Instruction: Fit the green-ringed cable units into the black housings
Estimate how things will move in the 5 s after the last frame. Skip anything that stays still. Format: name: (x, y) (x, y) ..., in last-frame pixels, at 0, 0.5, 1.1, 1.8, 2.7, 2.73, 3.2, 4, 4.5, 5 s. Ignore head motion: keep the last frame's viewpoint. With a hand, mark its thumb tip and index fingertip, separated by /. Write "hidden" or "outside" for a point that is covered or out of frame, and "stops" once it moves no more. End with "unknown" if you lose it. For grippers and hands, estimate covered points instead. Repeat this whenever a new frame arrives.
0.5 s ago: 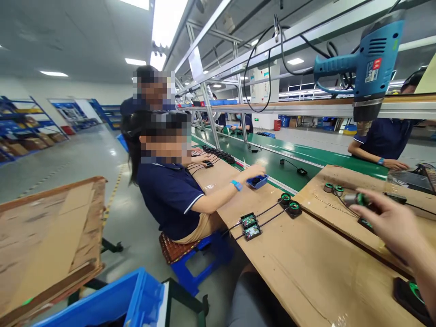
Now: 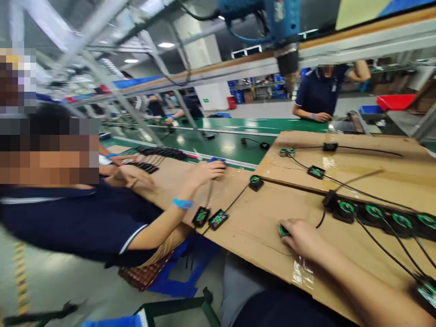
green-ringed cable unit: (284, 231) (291, 231) (294, 228) (295, 230) (294, 225) (295, 222) (280, 224) (279, 226) (286, 221) (295, 226)
black housing: hidden (202, 271) (272, 213) (279, 213) (275, 220) (274, 220) (276, 227) (277, 226) (285, 222) (294, 229)
black housing: hidden (204, 247) (265, 198) stops
black housing: hidden (192, 253) (259, 207) (255, 208) stops
right hand: (286, 239)/(280, 229) (289, 236)/(289, 227) (291, 232)/(295, 225) (305, 231)/(305, 238) (292, 228)/(293, 217) (293, 226)/(294, 214) (281, 232)/(278, 216) (274, 233)/(280, 230) (279, 230)/(284, 224) (297, 210)/(299, 208)

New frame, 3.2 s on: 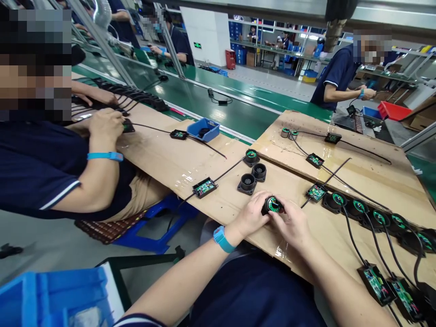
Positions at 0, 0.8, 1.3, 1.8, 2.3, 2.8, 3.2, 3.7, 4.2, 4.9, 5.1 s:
green-ringed cable unit: (273, 204) (270, 206) (279, 202) (286, 208) (278, 205) (290, 204) (305, 195) (318, 194) stops
black housing: (268, 206) (269, 205) (278, 203) (285, 211) (280, 208) (283, 204) (295, 194) (317, 197) stops
left hand: (270, 211)/(274, 195) (274, 217)/(267, 189) (271, 230)/(265, 185) (280, 222)/(283, 200) (280, 218)/(285, 204) (283, 210)/(286, 203) (294, 198)/(295, 191) (319, 201)/(319, 194) stops
right hand: (273, 212)/(273, 197) (265, 212)/(270, 209) (271, 209)/(275, 204) (293, 193)/(293, 192) (321, 179)/(324, 171) (378, 266)/(366, 253) (341, 309)/(344, 318) (413, 326)/(427, 312) outside (433, 320)/outside (431, 326)/outside

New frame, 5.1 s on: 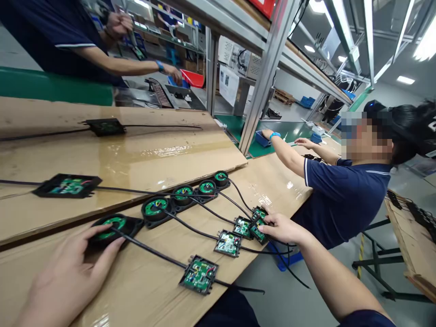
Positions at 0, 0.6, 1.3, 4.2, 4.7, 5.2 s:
green-ringed cable unit in black housing: (206, 189) (206, 189) (206, 189) (245, 163) (266, 159) (260, 157)
right hand: (259, 228)/(267, 232) (256, 232)/(268, 233) (264, 217)/(275, 215) (251, 164)/(251, 166) (268, 158)/(268, 158) (259, 184)/(262, 175)

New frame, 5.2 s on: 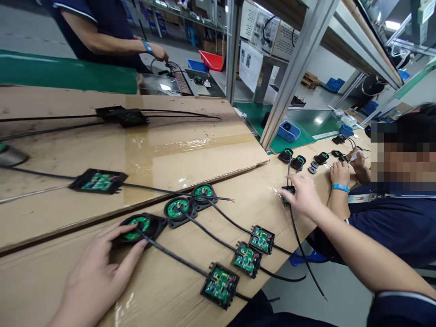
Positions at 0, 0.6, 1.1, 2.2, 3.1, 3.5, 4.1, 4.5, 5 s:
green-ringed cable unit in black housing: (178, 209) (178, 209) (183, 204) (256, 181) (262, 176) stops
green-ringed cable unit: hidden (146, 223) (162, 206) (242, 182) (245, 181) stops
black housing: hidden (138, 231) (157, 212) (241, 185) stops
green-ringed cable unit: (8, 154) (8, 154) (8, 154) (8, 154) (8, 154) (8, 154) (8, 154) outside (50, 198)
green-ringed cable unit in black housing: (203, 193) (203, 193) (206, 193) (270, 176) (277, 174) stops
right hand: (284, 187)/(288, 177) (297, 203)/(294, 201) (253, 237)/(255, 215) (282, 207)/(284, 207) (291, 221)/(292, 210) unknown

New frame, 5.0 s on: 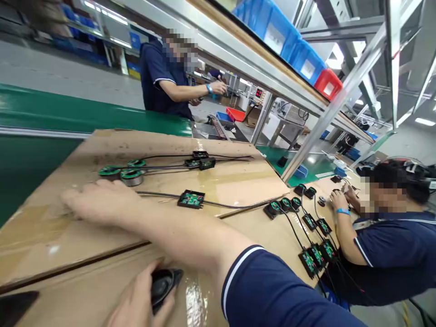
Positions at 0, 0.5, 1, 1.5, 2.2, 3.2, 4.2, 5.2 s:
black housing: hidden hidden (169, 277) (183, 286) (188, 269) (186, 283) (199, 263) hidden
black housing: (15, 307) (15, 307) (15, 307) (15, 307) (15, 307) (15, 307) (15, 307) outside
green-ringed cable unit: (159, 210) (192, 257) (199, 260) (190, 275) (201, 252) (188, 270) (201, 258) hidden

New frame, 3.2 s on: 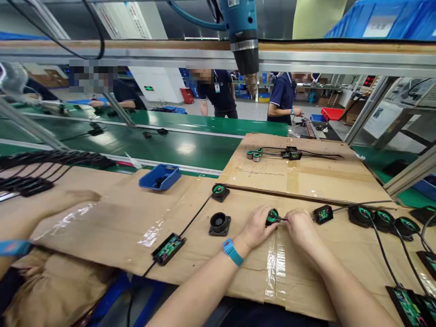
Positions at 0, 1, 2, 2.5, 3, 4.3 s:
black housing: (272, 219) (282, 213) hidden hidden hidden (338, 214)
black housing: (219, 223) (219, 223) (224, 220) (245, 203) (245, 203) (252, 220)
green-ringed cable unit: (273, 216) (286, 211) hidden hidden hidden (340, 210)
green-ringed cable unit: (256, 156) (256, 156) (256, 156) (255, 155) (273, 133) (255, 216)
left hand: (277, 224)/(275, 210) (283, 217)/(284, 214) (221, 227)/(225, 208) (253, 210)/(245, 197) (252, 211)/(244, 192) (256, 221)/(253, 210)
right hand: (286, 219)/(287, 225) (357, 276)/(350, 256) (300, 189)/(303, 181) (248, 155)/(250, 153) (267, 135)/(274, 126) (249, 225)/(253, 213)

